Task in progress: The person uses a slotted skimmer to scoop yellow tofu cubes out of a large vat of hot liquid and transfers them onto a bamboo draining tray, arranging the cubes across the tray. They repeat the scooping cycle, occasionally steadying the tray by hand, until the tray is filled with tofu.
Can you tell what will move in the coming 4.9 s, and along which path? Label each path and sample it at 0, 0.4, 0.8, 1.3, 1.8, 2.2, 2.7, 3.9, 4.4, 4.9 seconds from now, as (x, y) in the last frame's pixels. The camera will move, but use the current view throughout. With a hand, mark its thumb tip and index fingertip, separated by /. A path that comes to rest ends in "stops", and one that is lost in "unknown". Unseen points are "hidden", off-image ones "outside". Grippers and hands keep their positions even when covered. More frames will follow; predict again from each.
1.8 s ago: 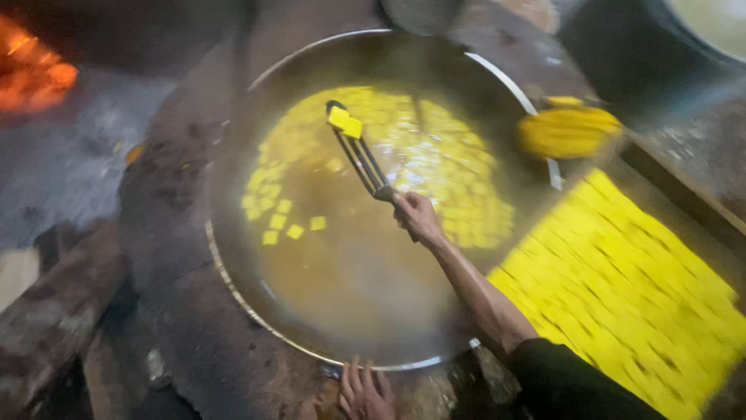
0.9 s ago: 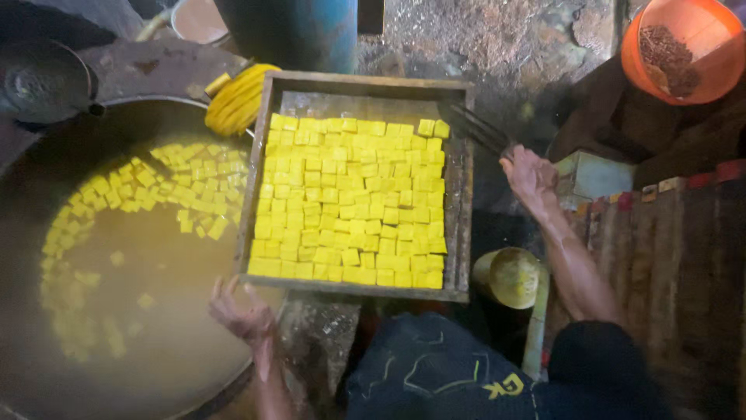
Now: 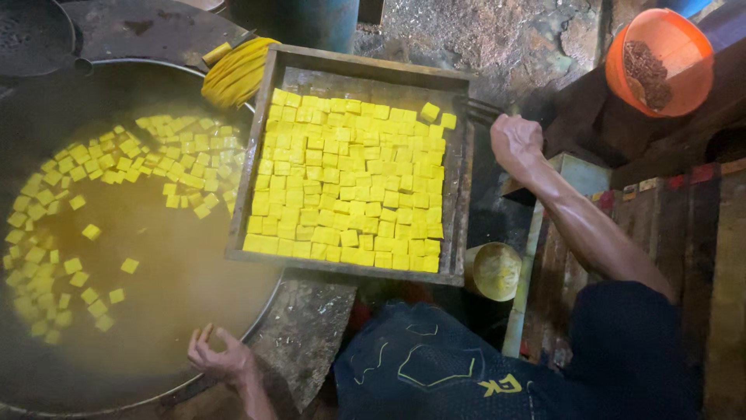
black slotted skimmer: (478, 112) (471, 110) (488, 116) (353, 89) (162, 304) (98, 300) (152, 228) (219, 118) (327, 84) (339, 82)
short row of yellow tofu cubes: hidden hidden hidden hidden hidden hidden (157, 230) (212, 109) (297, 81) (299, 89)
left hand: (220, 331)/(210, 329) (204, 336)/(198, 336) (164, 368)/(160, 366) (196, 371)/(179, 375) (202, 360)/(179, 371) (216, 359)/(200, 367) (216, 361)/(198, 367) (206, 365)/(186, 373) (244, 342)/(223, 344) (260, 360)/(240, 365)
right hand: (502, 134)/(505, 132) (496, 134)/(499, 129) (511, 144)/(519, 135) (399, 145)/(404, 141) (181, 303)/(205, 301) (107, 311)/(126, 312) (184, 245)/(196, 248) (264, 141)/(276, 154) (353, 92)/(363, 85) (372, 101)/(380, 93)

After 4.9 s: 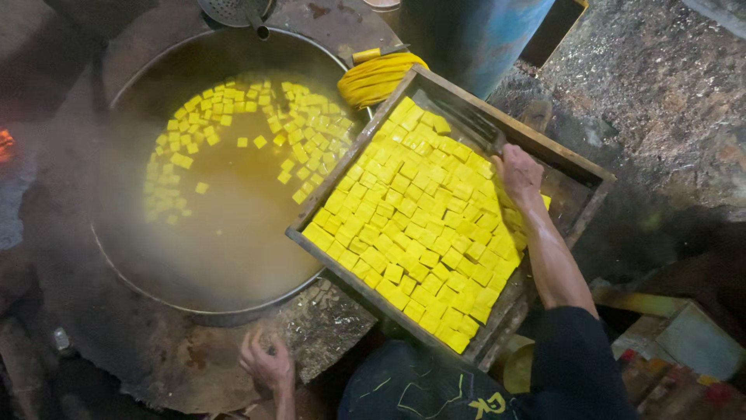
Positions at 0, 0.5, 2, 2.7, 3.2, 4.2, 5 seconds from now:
black slotted skimmer: (466, 126) (486, 143) (233, 191) (218, 163) (176, 178) (169, 192) (457, 151)
long row of yellow tofu cubes: hidden hidden hidden (211, 150) (172, 171) (164, 188) (446, 138)
left hand: (275, 335)/(258, 330) (277, 331)/(262, 327) (239, 314)/(218, 313) (255, 319)/(239, 319) (253, 319)/(238, 316) (256, 319)/(239, 316) (234, 316)/(214, 312)
right hand: (491, 158)/(503, 154) (510, 177)/(524, 174) (243, 200)/(256, 209) (236, 181)/(253, 193) (196, 192)/(207, 199) (195, 198)/(209, 204) (475, 184)/(484, 184)

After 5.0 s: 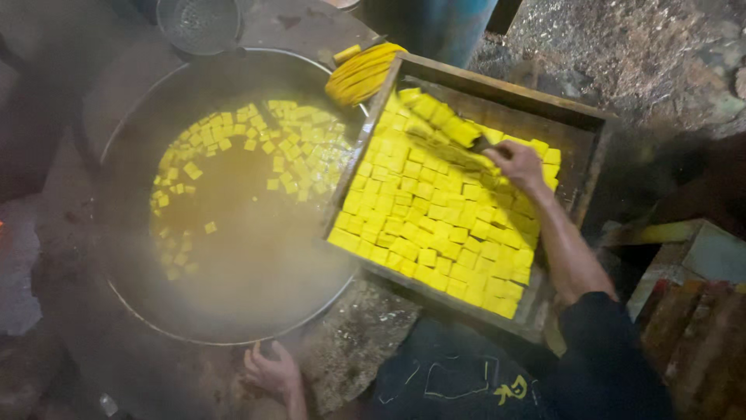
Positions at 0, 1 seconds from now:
black slotted skimmer: (455, 126) (503, 124)
long row of yellow tofu cubes: (441, 117) (465, 125)
left hand: (275, 339)/(254, 341) (319, 353)/(301, 352)
right hand: (481, 153)/(488, 151) (528, 153)/(538, 145)

